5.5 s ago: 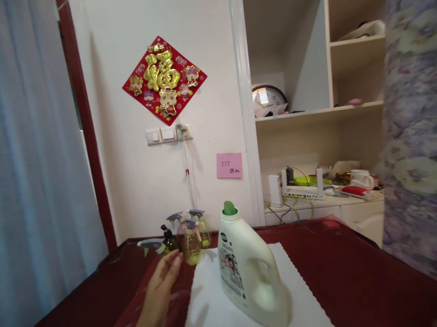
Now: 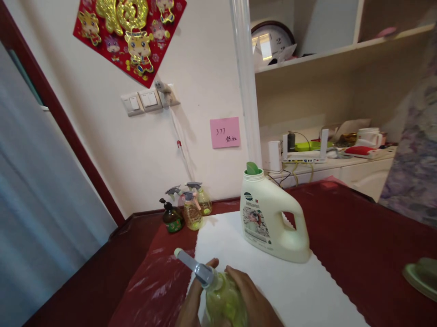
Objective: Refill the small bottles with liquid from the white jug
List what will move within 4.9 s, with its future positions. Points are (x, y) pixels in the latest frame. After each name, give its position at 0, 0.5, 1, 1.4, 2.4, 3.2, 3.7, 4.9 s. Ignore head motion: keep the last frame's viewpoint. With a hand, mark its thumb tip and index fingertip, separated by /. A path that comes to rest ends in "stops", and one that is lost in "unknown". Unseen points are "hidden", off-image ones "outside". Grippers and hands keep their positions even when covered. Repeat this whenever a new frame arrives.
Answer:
white detergent jug with green spout: (270, 218) (270, 218) (270, 218) (270, 218) (270, 218) (268, 221) (277, 234) (293, 239)
small translucent yellow-green bottle: (225, 302) (231, 296) (234, 296) (233, 295) (234, 290) (223, 271) stops
gray and pale green spray head with tube: hidden hidden (151, 255) (164, 277) (166, 284) stops
right hand: (232, 308)/(222, 269) outside/(227, 265) outside/(232, 264) outside/(232, 263) (278, 240)/(288, 213) (276, 206)/(287, 201) (276, 213)/(289, 200) (273, 254)/(268, 225)

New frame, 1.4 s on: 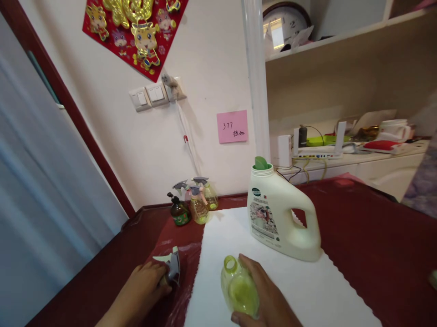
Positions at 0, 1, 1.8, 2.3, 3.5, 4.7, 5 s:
white detergent jug with green spout: (279, 214) (279, 214) (276, 217) (286, 230) (303, 236) (301, 235) (299, 235)
small translucent yellow-green bottle: (239, 288) (239, 283) (229, 264) stops
left hand: (166, 286)/(167, 286) (245, 306)/(230, 250) (234, 284)/(223, 247) stops
right hand: (243, 320)/(238, 257) (287, 236)/(299, 210) (285, 201)/(297, 197) (286, 209)/(300, 196) (282, 250)/(276, 221) (276, 254)/(273, 223) (273, 254)/(272, 222)

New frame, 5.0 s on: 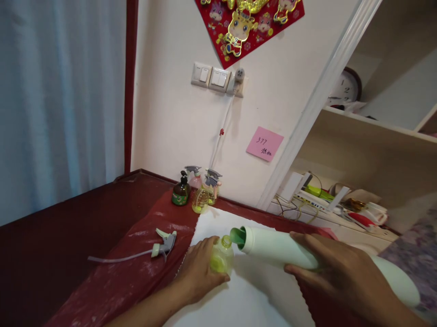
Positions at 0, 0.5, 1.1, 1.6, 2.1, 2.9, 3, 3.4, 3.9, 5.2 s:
white detergent jug with green spout: (319, 257) (319, 255) (321, 255) (323, 255) (324, 256) (323, 256) (323, 256) (324, 256) (326, 256) (329, 258)
right hand: (293, 264)/(293, 238) (292, 262)/(292, 237) (295, 263)/(294, 237) (299, 262)/(298, 237) (298, 263)/(299, 237) (298, 262)/(297, 236) (298, 262)/(297, 236) (299, 262)/(298, 236) (301, 262)/(300, 236) (303, 261)/(302, 236)

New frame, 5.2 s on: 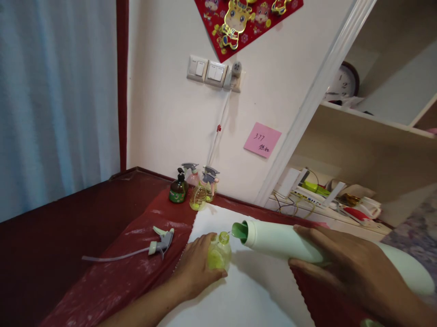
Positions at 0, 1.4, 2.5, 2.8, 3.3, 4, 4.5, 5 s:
white detergent jug with green spout: (325, 252) (317, 255) (265, 215) (259, 216) (269, 217) stops
gray and pale green spray head with tube: (164, 242) (164, 242) (164, 242) (164, 242) (164, 242) (164, 242) (162, 238) (188, 185)
left hand: (223, 273)/(218, 237) (222, 271)/(218, 236) (221, 264)/(214, 233) (220, 262)/(213, 232) (220, 259)/(214, 229) (193, 224)/(191, 212) (152, 249)/(161, 242) (195, 195)/(190, 183)
right hand: (299, 256)/(299, 231) (295, 263)/(295, 236) (285, 209)/(290, 209) (277, 211)/(280, 210) (224, 252)/(237, 225) (210, 264)/(224, 229) (209, 267)/(223, 230) (208, 267)/(223, 230)

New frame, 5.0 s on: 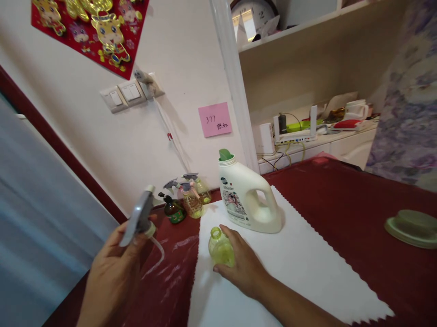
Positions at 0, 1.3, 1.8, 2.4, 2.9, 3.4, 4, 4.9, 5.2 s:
gray and pale green spray head with tube: (139, 219) (207, 218) (208, 219) (210, 222) (213, 228) stops
left hand: (148, 225)/(145, 215) (213, 226)/(209, 219) (215, 229)/(211, 222) (215, 230)/(213, 224) (216, 231)/(216, 224) (224, 240)/(215, 225) (216, 233)/(220, 227) (224, 232)/(216, 223) (218, 233)/(222, 224)
right hand: (218, 269)/(220, 226) (218, 270)/(219, 225) (217, 270)/(219, 225) (235, 236)/(234, 211) (212, 225)/(211, 227) stops

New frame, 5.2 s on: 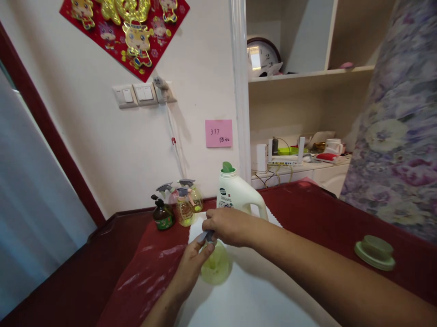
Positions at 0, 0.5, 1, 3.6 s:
small translucent yellow-green bottle: (216, 263) (216, 263) (217, 264) (285, 203)
gray and pale green spray head with tube: (206, 237) (207, 236) (208, 236) (291, 184)
left hand: (214, 242)/(217, 234) (215, 239)/(214, 232) (216, 240)/(212, 232) (179, 233)/(180, 236)
right hand: (211, 236)/(209, 236) (211, 237)/(209, 235) (211, 237)/(209, 235) (284, 198)/(290, 192)

